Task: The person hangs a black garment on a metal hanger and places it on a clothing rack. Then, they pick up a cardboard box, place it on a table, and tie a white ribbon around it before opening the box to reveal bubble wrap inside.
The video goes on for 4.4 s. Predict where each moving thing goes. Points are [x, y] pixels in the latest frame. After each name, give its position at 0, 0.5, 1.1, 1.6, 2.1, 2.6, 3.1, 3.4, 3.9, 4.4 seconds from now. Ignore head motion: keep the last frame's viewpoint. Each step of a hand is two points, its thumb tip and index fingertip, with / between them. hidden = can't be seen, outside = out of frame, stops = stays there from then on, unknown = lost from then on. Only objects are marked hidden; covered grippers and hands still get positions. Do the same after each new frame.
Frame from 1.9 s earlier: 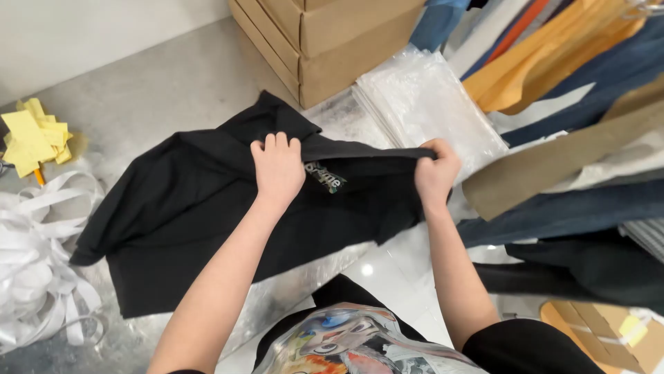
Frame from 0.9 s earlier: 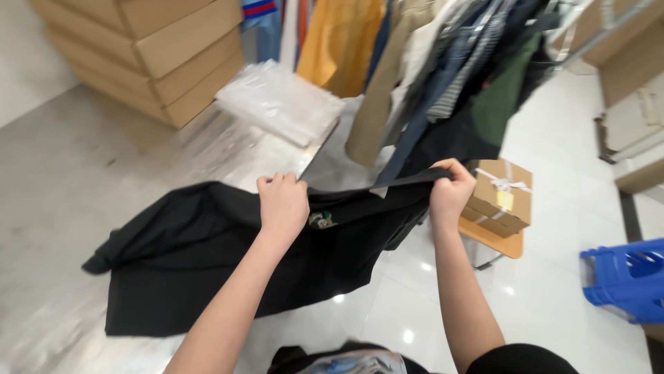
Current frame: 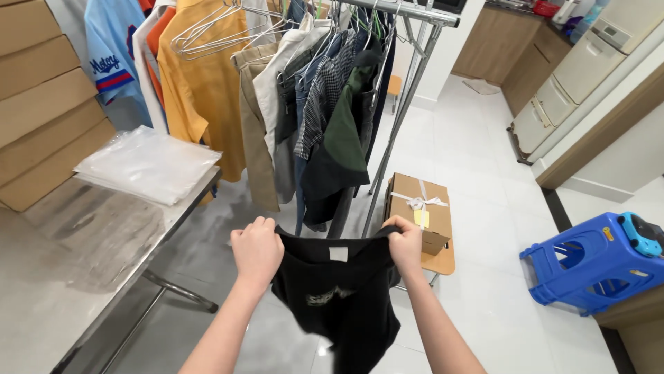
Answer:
black T-shirt: [337, 296] [304, 247] [214, 186] [200, 153] [199, 138] [200, 139] [199, 144] [194, 151] [186, 161] [193, 169]
metal wire hanger: hidden hidden hidden [217, 13] [224, 20] [219, 19] [217, 15] [226, 33] [252, 89] [295, 143]
left hand: [269, 236]/[270, 237] [237, 207]/[241, 210] [179, 142]/[179, 151] [183, 123]/[189, 130] [189, 112]/[190, 119] [192, 113]/[188, 118] [191, 118]/[196, 123] [188, 120]/[191, 127] [178, 124]/[179, 130] [183, 131]/[178, 133]
right hand: [393, 236]/[380, 229] [356, 202]/[346, 198] [279, 143]/[272, 139] [236, 102]/[231, 99] [205, 17]/[223, 27] [216, 20]/[217, 25] [217, 8]/[214, 10] [227, 45]/[225, 39] [268, 118]/[264, 115] [326, 157]/[321, 163]

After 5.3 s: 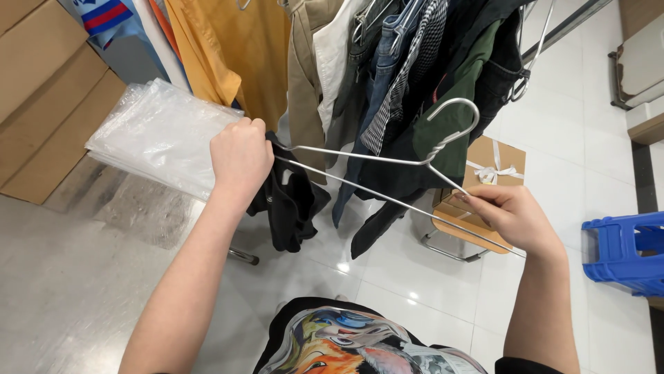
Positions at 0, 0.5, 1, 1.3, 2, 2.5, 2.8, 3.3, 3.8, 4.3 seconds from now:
black T-shirt: [288, 203] [295, 205] [273, 207] [279, 203] [275, 214] [273, 215] [271, 211] [273, 218] [282, 216] [305, 218]
metal wire hanger: [415, 175] [358, 175] [352, 171] [358, 169] [335, 140] [324, 149] [315, 151] [260, 174] [263, 176] [300, 172]
left hand: [253, 146]/[253, 149] [311, 150]/[306, 156] [336, 167]/[316, 165] [328, 164]/[329, 132] [299, 143]/[295, 146] [293, 154]/[293, 155] [281, 160]/[284, 156] [230, 188]/[235, 185] [235, 194]/[239, 188] [278, 190]/[281, 184]
right hand: [466, 197]/[454, 204] [404, 191]/[393, 191] [383, 190]/[377, 189] [390, 184]/[383, 183] [336, 191]/[344, 180] [323, 180]/[329, 168] [335, 184]/[331, 184] [379, 158]/[378, 164] [387, 152]/[389, 160] [356, 168]/[354, 175]

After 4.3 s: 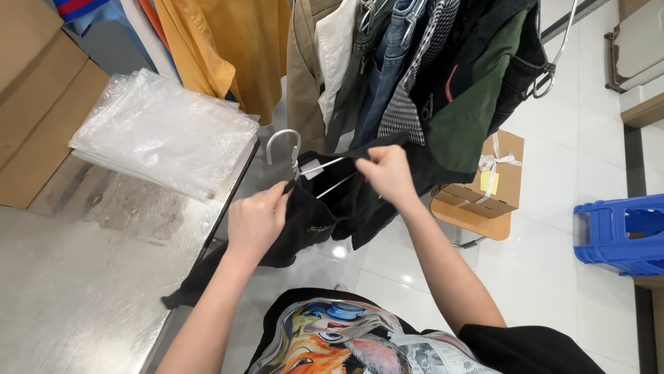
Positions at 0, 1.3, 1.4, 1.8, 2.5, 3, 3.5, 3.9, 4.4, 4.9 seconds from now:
black T-shirt: [311, 220] [323, 225] [328, 226] [336, 211] [279, 125] [256, 119] [273, 137] [276, 140] [272, 84] [274, 67]
metal wire hanger: [306, 175] [342, 171] [346, 168] [365, 135] outside outside outside outside outside outside
left hand: [283, 193]/[286, 186] [229, 169]/[220, 175] [225, 162]/[216, 162] [241, 143]/[222, 121] [247, 155]/[241, 148] [209, 132]/[216, 133] [213, 112]/[221, 116] [212, 110]/[220, 113] [180, 99]/[188, 100] [185, 115]/[197, 120]
right hand: [362, 166]/[361, 173] [417, 192]/[437, 209] [422, 199]/[437, 215] [425, 204]/[416, 221] [263, 40]/[264, 57] outside [286, 74]/[282, 75] [266, 20]/[261, 26] outside outside

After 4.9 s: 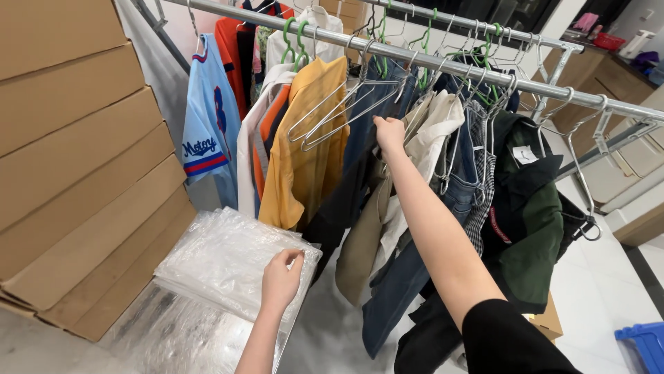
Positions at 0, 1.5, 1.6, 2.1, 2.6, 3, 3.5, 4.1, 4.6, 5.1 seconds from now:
black T-shirt: [340, 208] [364, 198] stops
metal wire hanger: [399, 93] [415, 105] [415, 105] hidden hidden hidden hidden hidden hidden hidden
left hand: [300, 255]/[305, 258] [265, 344]/[255, 348] [271, 366]/[258, 370] outside outside outside outside outside outside [610, 345]/[603, 359]
right hand: [375, 117]/[389, 129] [282, 324]/[278, 315] [288, 343]/[283, 333] outside outside outside outside outside outside [596, 285]/[584, 275]

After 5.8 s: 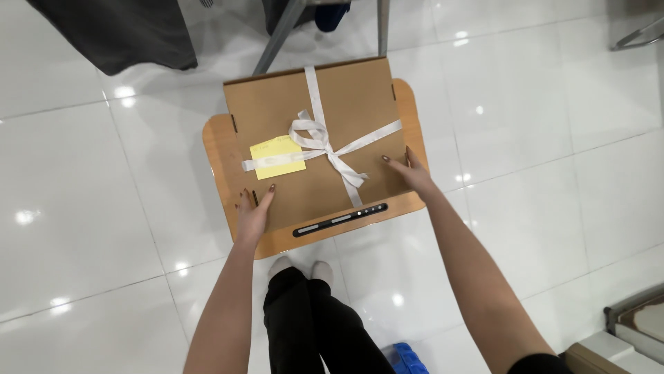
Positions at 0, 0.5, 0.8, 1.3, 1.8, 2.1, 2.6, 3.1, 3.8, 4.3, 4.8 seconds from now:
cardboard box with ribbon: [320, 143] [314, 166] [306, 203] [299, 235] [298, 264] [260, 325] outside hidden hidden hidden hidden
yellow paper note: [277, 157] [275, 183] [264, 225] [257, 248] [237, 272] [164, 351] outside hidden hidden hidden hidden
white ribbon tied in a bow: [325, 149] [321, 171] [311, 209] [305, 230] [294, 247] [255, 301] outside hidden hidden hidden hidden
left hand: [276, 184]/[244, 192] [271, 198]/[251, 204] [252, 243]/[237, 247] [234, 293]/[209, 276] [200, 358]/[204, 334] outside unknown
right hand: [371, 156]/[400, 143] [362, 174]/[385, 166] [360, 211]/[379, 197] [370, 244]/[363, 232] [383, 269]/[374, 256] [389, 345]/[376, 320] outside unknown

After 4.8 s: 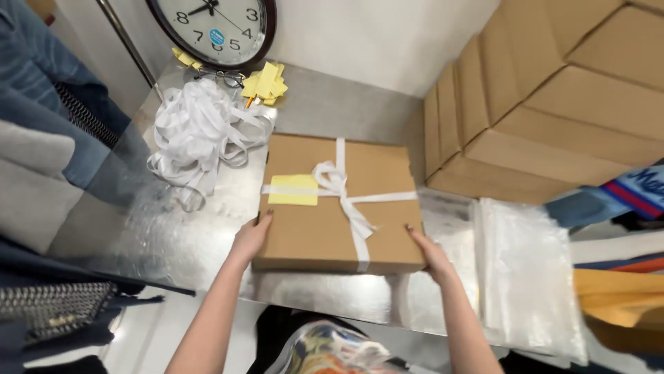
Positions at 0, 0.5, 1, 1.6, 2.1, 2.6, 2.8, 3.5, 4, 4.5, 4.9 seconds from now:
cardboard box with ribbon: [340, 203] [344, 161] stops
yellow paper note: [294, 189] [307, 157] [307, 157] [308, 159] [307, 162] [306, 162] [307, 162] [270, 89] [261, 86] [261, 69] [261, 69]
white ribbon tied in a bow: [340, 192] [347, 167] stops
left hand: [279, 206]/[264, 219] [285, 144]/[268, 140] [298, 147]/[293, 143] [302, 149]/[298, 149] [320, 157]/[315, 144] [321, 156]/[314, 151] [318, 154]/[314, 150] [254, 89]/[251, 86] [253, 87]/[242, 86] [320, 138]/[318, 126] [330, 160]/[319, 135]
right hand: [406, 227]/[412, 233] [387, 174]/[414, 180] [361, 168]/[388, 154] [365, 171]/[385, 159] [366, 172]/[385, 159] [364, 171]/[383, 159] [364, 171]/[383, 159] [362, 171]/[381, 158] [363, 170]/[381, 157] [364, 164]/[367, 162] [344, 155]/[346, 151]

